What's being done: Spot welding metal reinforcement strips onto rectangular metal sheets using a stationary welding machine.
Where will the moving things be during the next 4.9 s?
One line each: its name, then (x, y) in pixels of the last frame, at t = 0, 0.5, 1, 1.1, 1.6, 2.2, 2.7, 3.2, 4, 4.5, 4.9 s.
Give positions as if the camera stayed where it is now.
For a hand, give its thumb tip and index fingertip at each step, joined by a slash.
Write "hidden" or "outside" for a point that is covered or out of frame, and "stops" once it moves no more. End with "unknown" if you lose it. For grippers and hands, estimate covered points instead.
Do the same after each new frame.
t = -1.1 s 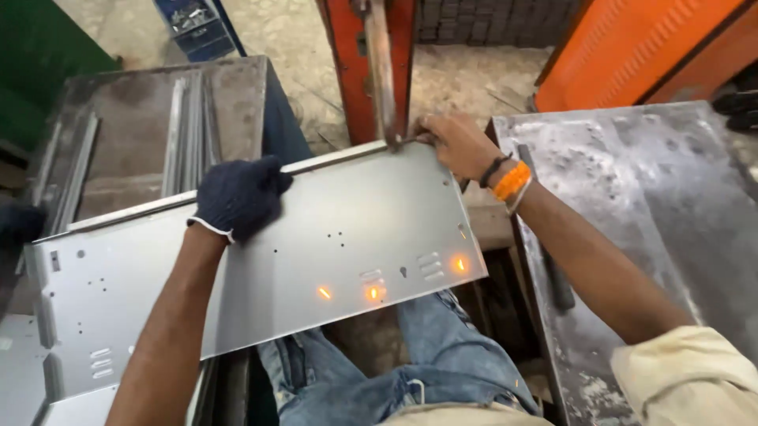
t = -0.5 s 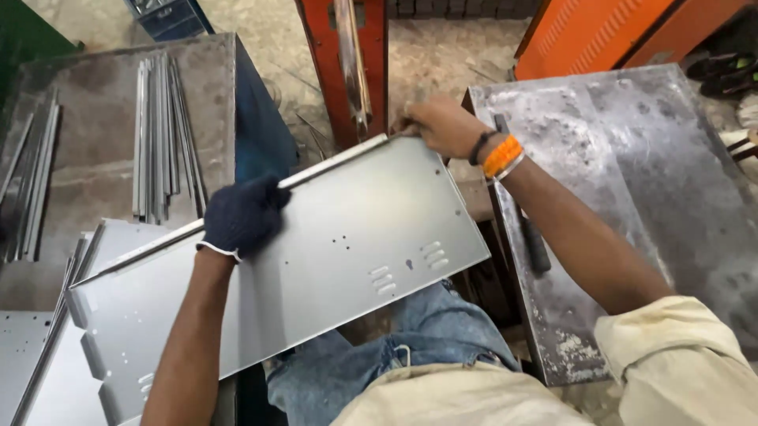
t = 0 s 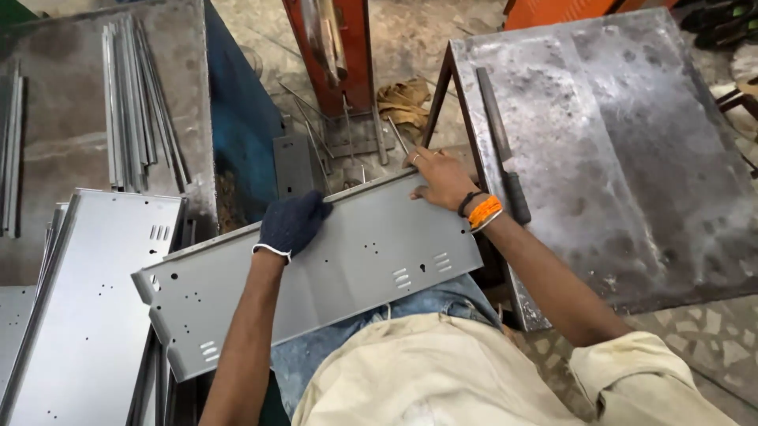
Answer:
perforated rectangular metal sheet: (314, 270) (313, 285) (306, 298) (309, 301) (220, 324) outside (74, 278) stops
long narrow metal strip: (322, 200) (319, 213) (319, 224) (321, 227) (459, 150) (309, 233) (442, 168) (512, 146) (503, 142) stops
flat file with black handle: (502, 148) (502, 148) (502, 148) (502, 148) (502, 148) (502, 148) (502, 148) (502, 148) (353, 150) (337, 137) (330, 140)
left hand: (327, 209)/(318, 205) (336, 230)/(322, 208) (339, 238)/(330, 217) (337, 240)/(328, 219) (244, 232)/(241, 232) (29, 331)/outside (402, 232)/(398, 208) (418, 206)/(415, 188) (287, 41)/(295, 34) (304, 57)/(309, 42) (295, 36)/(317, 31)
right hand: (411, 199)/(408, 168) (412, 199)/(407, 171) (337, 223)/(335, 207) (347, 223)/(347, 213) (533, 188)/(539, 198) (390, 252)/(393, 257) (487, 221)/(485, 222) (507, 177)/(519, 164) (354, 192)/(367, 153) (347, 195)/(359, 148) (339, 153)/(328, 169)

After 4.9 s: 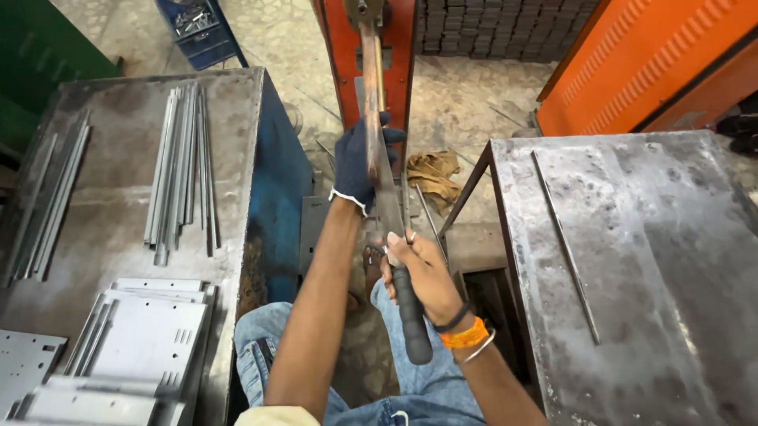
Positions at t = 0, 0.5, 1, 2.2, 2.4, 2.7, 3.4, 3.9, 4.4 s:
flat file with black handle: (392, 231) (382, 209) (383, 209) (384, 192) (387, 185) (384, 186) (384, 181) (351, 208) (387, 212)
left hand: (364, 119)/(384, 114) (351, 101)/(375, 104) (351, 108)/(375, 107) (345, 95)/(370, 97) (331, 112)/(345, 124) (321, 140)/(332, 138) (327, 159)/(340, 147) (283, 162)/(299, 150) (353, 108)/(378, 112)
right hand: (394, 237)/(380, 249) (385, 224)/(377, 238) (384, 234)/(376, 247) (386, 212)/(388, 227) (439, 267)/(429, 217) (458, 235)/(419, 198) (470, 212)/(470, 186) (415, 258)/(415, 234) (399, 236)/(385, 246)

